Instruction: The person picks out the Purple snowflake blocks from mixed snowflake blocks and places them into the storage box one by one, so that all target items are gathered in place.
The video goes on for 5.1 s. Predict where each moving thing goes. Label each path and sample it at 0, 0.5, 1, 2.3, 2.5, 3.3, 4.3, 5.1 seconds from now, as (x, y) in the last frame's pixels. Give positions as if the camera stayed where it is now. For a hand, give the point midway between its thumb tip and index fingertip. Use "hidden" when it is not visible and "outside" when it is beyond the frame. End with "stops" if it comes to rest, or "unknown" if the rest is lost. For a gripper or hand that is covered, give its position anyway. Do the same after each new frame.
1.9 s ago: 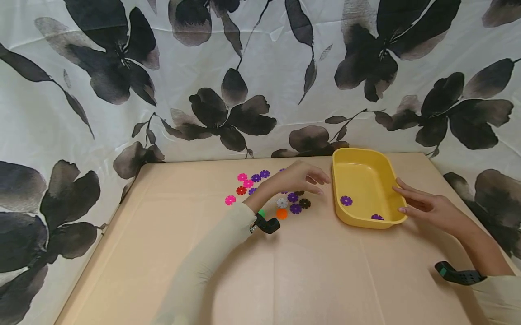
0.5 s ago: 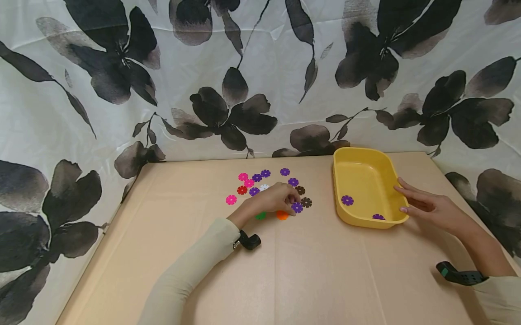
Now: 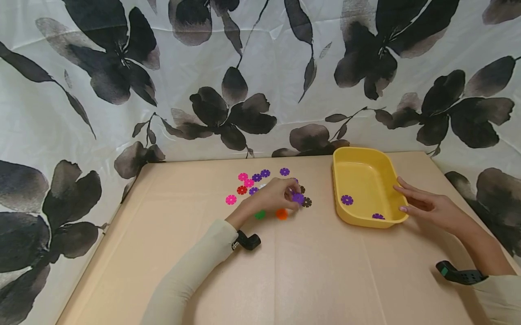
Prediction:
purple snowflake block: (298, 199) (306, 187) (312, 184) (326, 179) (329, 179) (340, 176) (348, 172) (357, 171)
left hand: (298, 202) (307, 188) (312, 185) (327, 180) (329, 179) (341, 178) (348, 173) (357, 173)

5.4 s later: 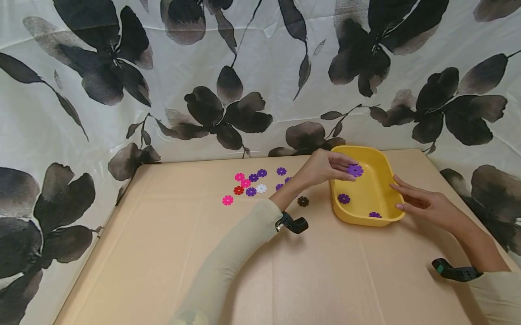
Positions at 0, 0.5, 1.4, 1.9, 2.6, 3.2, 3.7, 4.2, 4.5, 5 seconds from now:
purple snowflake block: (356, 170) (359, 168) (365, 162) (373, 160) (362, 187) stops
left hand: (355, 171) (358, 170) (367, 164) (374, 161) (369, 153) (307, 156) (266, 164) (252, 173) (254, 176) (253, 179)

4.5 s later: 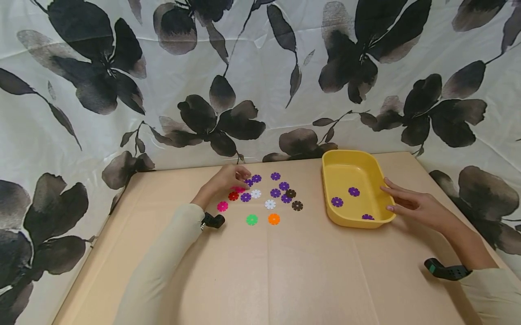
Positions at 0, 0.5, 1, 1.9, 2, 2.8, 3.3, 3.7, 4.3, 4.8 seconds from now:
purple snowflake block: (248, 182) (248, 182) (248, 182) (251, 179) (252, 177) (258, 173) (265, 172) (267, 172) (272, 170) (277, 168)
left hand: (248, 182) (247, 185) (250, 184) (251, 181) (250, 179) (257, 174) (265, 174) (267, 173) (272, 171) (277, 169)

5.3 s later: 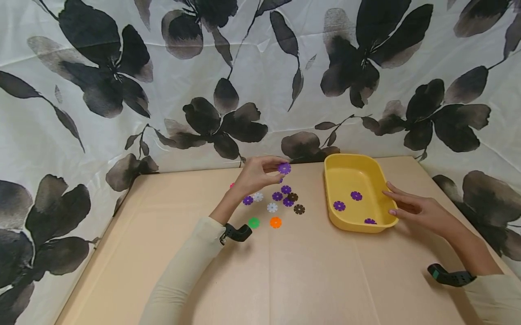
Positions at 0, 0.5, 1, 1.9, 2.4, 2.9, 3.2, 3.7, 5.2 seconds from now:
purple snowflake block: (285, 168) (295, 169) (306, 170) (320, 168) (328, 166) (336, 164) (343, 162) (348, 159) (357, 165)
left hand: (285, 170) (295, 172) (307, 172) (320, 170) (328, 168) (337, 165) (344, 163) (350, 160) (359, 167)

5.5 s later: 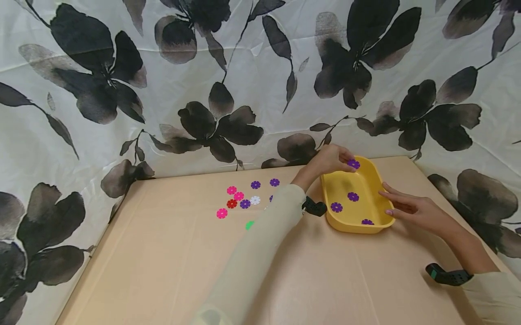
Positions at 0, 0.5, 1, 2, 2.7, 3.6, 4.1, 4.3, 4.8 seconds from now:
purple snowflake block: (353, 164) (347, 191) stops
purple snowflake block: (245, 204) (245, 204) (245, 204) (245, 204) (243, 206) (245, 194) (250, 192) (253, 193) (260, 192)
left hand: (355, 165) (353, 167) (310, 175) (241, 203) (242, 208) (244, 195) (250, 194) (254, 193) (260, 192)

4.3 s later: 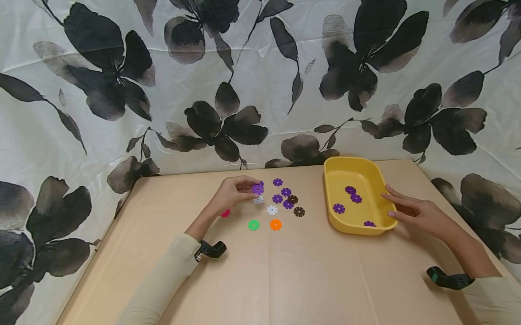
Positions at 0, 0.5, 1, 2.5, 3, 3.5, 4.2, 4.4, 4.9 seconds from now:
purple snowflake block: (257, 189) (264, 188) (273, 180) (300, 180) (310, 175) (318, 173) (326, 171) (328, 170) (333, 170)
left hand: (258, 190) (264, 189) (273, 181) (300, 182) (311, 176) (319, 173) (327, 173) (329, 172) (334, 171)

